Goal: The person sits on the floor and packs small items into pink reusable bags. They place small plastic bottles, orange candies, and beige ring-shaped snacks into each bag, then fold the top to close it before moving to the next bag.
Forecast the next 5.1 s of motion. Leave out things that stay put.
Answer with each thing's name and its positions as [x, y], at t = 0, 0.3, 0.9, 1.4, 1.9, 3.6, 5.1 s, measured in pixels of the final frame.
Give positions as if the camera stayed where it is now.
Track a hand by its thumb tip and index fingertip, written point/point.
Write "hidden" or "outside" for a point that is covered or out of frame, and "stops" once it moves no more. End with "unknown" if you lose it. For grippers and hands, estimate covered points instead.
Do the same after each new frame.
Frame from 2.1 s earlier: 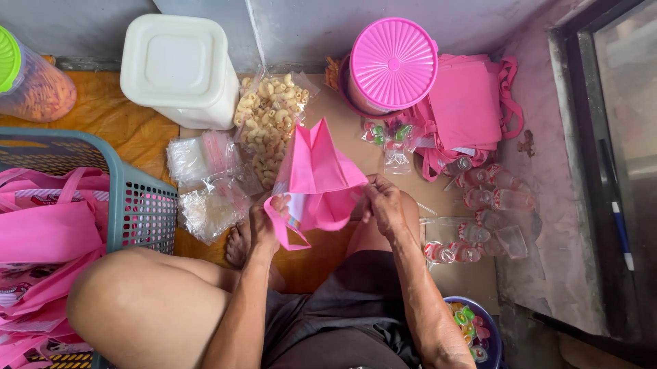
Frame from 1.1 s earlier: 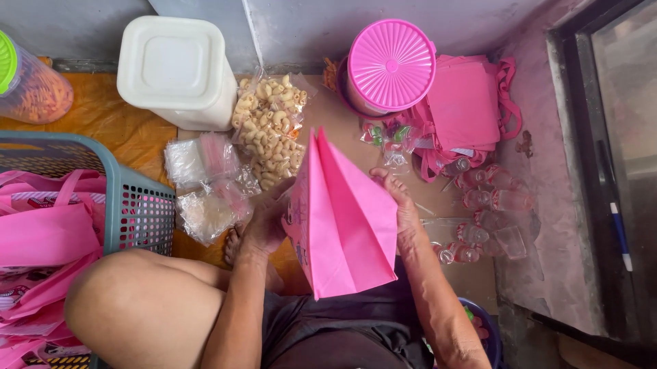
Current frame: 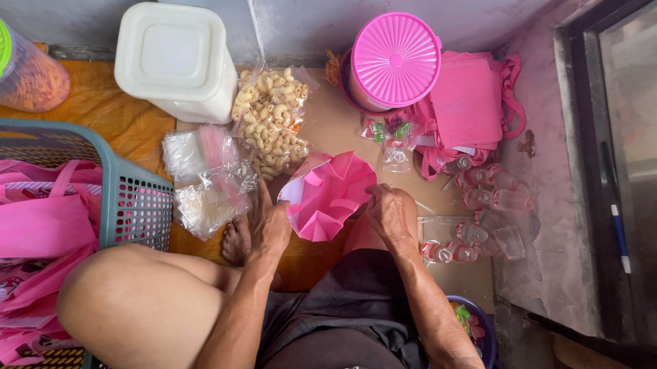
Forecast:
pink reusable bag: [326, 195] [334, 201] [338, 200] [338, 197] [338, 188] [326, 188] [323, 190]
small plastic bottle: [512, 200] [512, 200] [512, 200] [507, 199] [333, 195] [317, 179] [310, 180]
packet of orange candies: [334, 69] [334, 69] [334, 69] [334, 69] [334, 69] [334, 69] [326, 211]
left hand: [285, 213]/[288, 204] [315, 209]/[303, 205] [331, 229]/[305, 204] [335, 228]/[306, 200] [336, 226]/[311, 199] [310, 216]/[289, 178] [306, 218]/[289, 176]
right hand: [373, 199]/[365, 194] [359, 206]/[358, 200] [467, 198]/[485, 187] [504, 197]/[520, 195] [345, 194]/[342, 177] [321, 78]/[328, 88] [361, 180]/[368, 165]

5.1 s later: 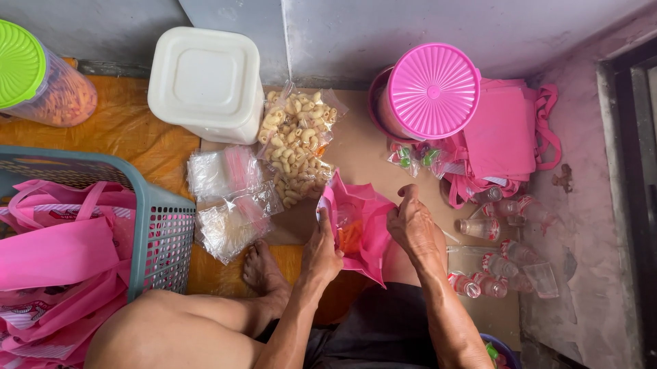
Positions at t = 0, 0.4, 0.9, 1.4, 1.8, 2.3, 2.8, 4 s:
pink reusable bag: [357, 225] [350, 229] [346, 229] [358, 219] [353, 232] [351, 218] [350, 217] [112, 236]
packet of beige ring snacks: [308, 169] [309, 163] [332, 146] [339, 220] [337, 233] hidden hidden hidden
left hand: [339, 254]/[322, 209] [331, 253]/[321, 208] [331, 248]/[320, 210] [333, 262]/[330, 215] [327, 236]/[321, 212] [339, 235]/[338, 225] [342, 239]/[342, 226] [59, 296]/[88, 271]
right hand: [395, 214]/[402, 198] [306, 164]/[313, 155] [341, 169]/[341, 169] [342, 242]/[341, 233] [377, 239]/[385, 233] [355, 240]/[357, 235] [353, 237]/[353, 232] [374, 235]/[378, 235]

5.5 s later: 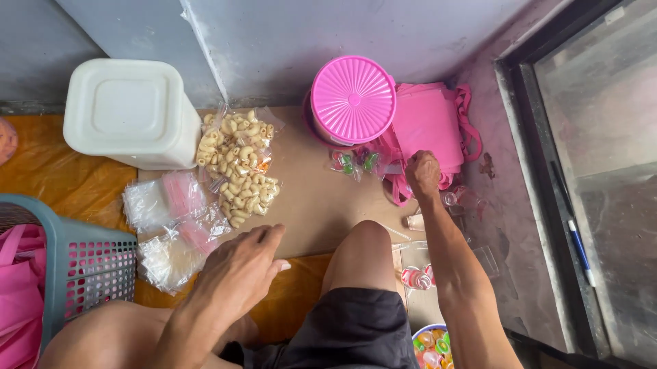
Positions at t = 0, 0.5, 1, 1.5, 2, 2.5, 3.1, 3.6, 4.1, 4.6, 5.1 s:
pink reusable bag: [429, 125] [425, 126] [429, 127] [466, 111] [342, 214] [298, 251] [304, 245] [314, 171] [363, 224] [285, 208] [287, 244]
left hand: [281, 266]/[277, 230] [292, 254]/[290, 226] [300, 254]/[300, 224] [302, 245]/[299, 215] [295, 216]/[293, 212] [300, 248]/[300, 244] [284, 243]/[286, 234] [229, 207]/[212, 211] [233, 251]/[248, 226] [236, 230]/[226, 221] [233, 250]/[229, 248]
right hand: [416, 160]/[412, 164] [410, 152]/[414, 154] [404, 143]/[409, 150] [476, 132]/[470, 133] [375, 216]/[371, 220] [305, 255]/[306, 258] [319, 250]/[325, 235] [372, 192]/[368, 184] [388, 190]/[375, 182] [341, 224]/[331, 216] [335, 238]/[340, 244]

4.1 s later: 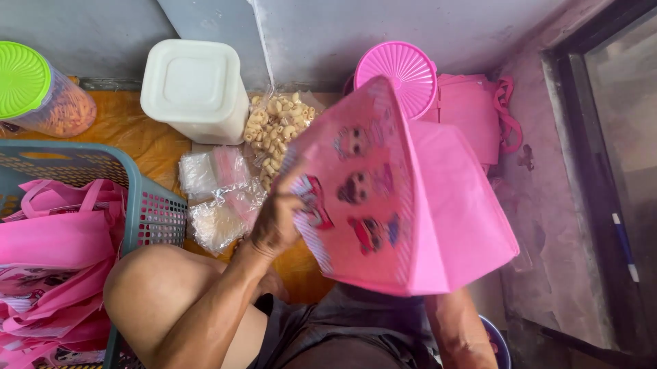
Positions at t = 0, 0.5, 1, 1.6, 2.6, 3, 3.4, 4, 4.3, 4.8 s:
pink reusable bag: [400, 195] [326, 180] [324, 217] [320, 211] [332, 218] [328, 217] [329, 217] [328, 217] [327, 217] [321, 224]
small plastic bottle: [453, 210] [453, 210] [453, 210] [453, 210] [453, 209] [327, 219] [349, 198] [345, 198] [342, 196] [338, 200]
clear packet of jelly cups: [404, 161] [404, 161] [404, 161] [404, 161] [404, 161] [404, 161] [404, 161] [402, 181] [370, 179] [305, 252]
left hand: [289, 197]/[301, 179] [283, 193]/[274, 186] [277, 215]/[272, 215] [268, 207]/[267, 192] [309, 226]/[323, 189] [301, 229]/[317, 193] [293, 229]/[307, 189] [292, 229]/[295, 197] [291, 229]/[294, 195] [287, 229]/[291, 196]
right hand: [426, 166]/[413, 157] [378, 197]/[368, 190] [370, 214]/[374, 222] [374, 220]/[376, 224] [445, 208]/[460, 205] [328, 216]/[328, 209] [354, 188]/[349, 182] [402, 191]/[412, 188] [378, 188]/[378, 188] [357, 206]/[354, 199]

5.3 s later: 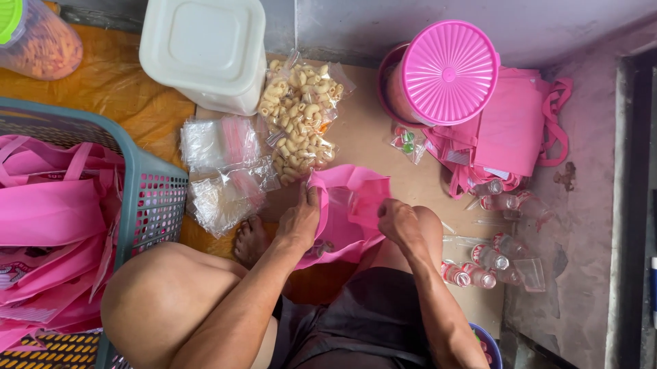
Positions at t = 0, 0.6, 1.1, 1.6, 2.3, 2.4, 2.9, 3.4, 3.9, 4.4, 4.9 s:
pink reusable bag: [344, 215] [332, 217] [330, 213] [333, 213] [339, 211] [340, 212] [339, 220] [339, 228] [340, 223] [341, 224] [336, 225]
packet of orange candies: [323, 124] [323, 124] [325, 89] [348, 239] [336, 217] [337, 219] [340, 217] [339, 221] hidden hidden hidden
packet of beige ring snacks: hidden hidden [311, 148] [311, 148] [327, 144] [342, 134] [329, 246] [334, 253] hidden hidden hidden
left hand: [303, 228]/[313, 187] [307, 235]/[321, 197] [303, 230]/[316, 192] [301, 229]/[314, 187] [303, 231]/[315, 191] [303, 231]/[315, 192] [301, 223]/[311, 201] [325, 228]/[331, 204] [323, 223]/[328, 201] [325, 220]/[325, 199] [326, 220]/[321, 220]
right hand: [383, 217]/[377, 216] [333, 126]/[338, 117] [325, 131]/[326, 120] [340, 206]/[338, 198] [351, 148]/[350, 143] [367, 145]/[364, 139] [364, 224]/[363, 208] [355, 227]/[361, 218] [332, 232]/[329, 220] [330, 236]/[328, 231] [334, 241]/[333, 236]

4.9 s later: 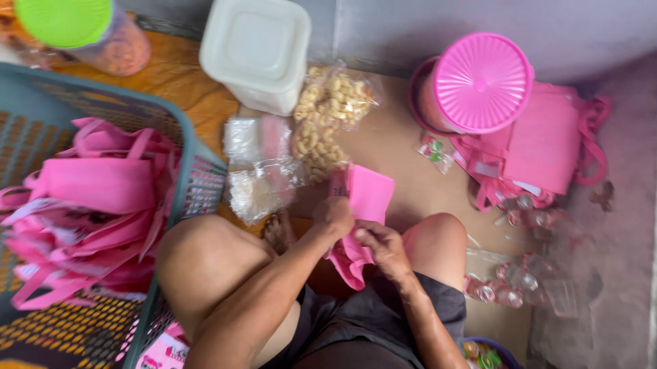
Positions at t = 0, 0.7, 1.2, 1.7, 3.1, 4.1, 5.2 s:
pink reusable bag: [361, 215] [48, 131] [140, 193] [157, 188] stops
pink reusable bag: [542, 141] [542, 141] [542, 141] [544, 137] [452, 204] [365, 230] [362, 238]
left hand: [351, 214]/[346, 215] outside [149, 225]/[142, 228] [246, 184]/[215, 138] [361, 219]/[367, 208] [393, 250]/[390, 226] [386, 257]/[384, 233]
right hand: [358, 231]/[357, 227] [422, 214]/[417, 218] [419, 221]/[416, 220] [512, 165]/[516, 156] [512, 227]/[514, 227] [389, 234]/[384, 235] [382, 248]/[383, 250]

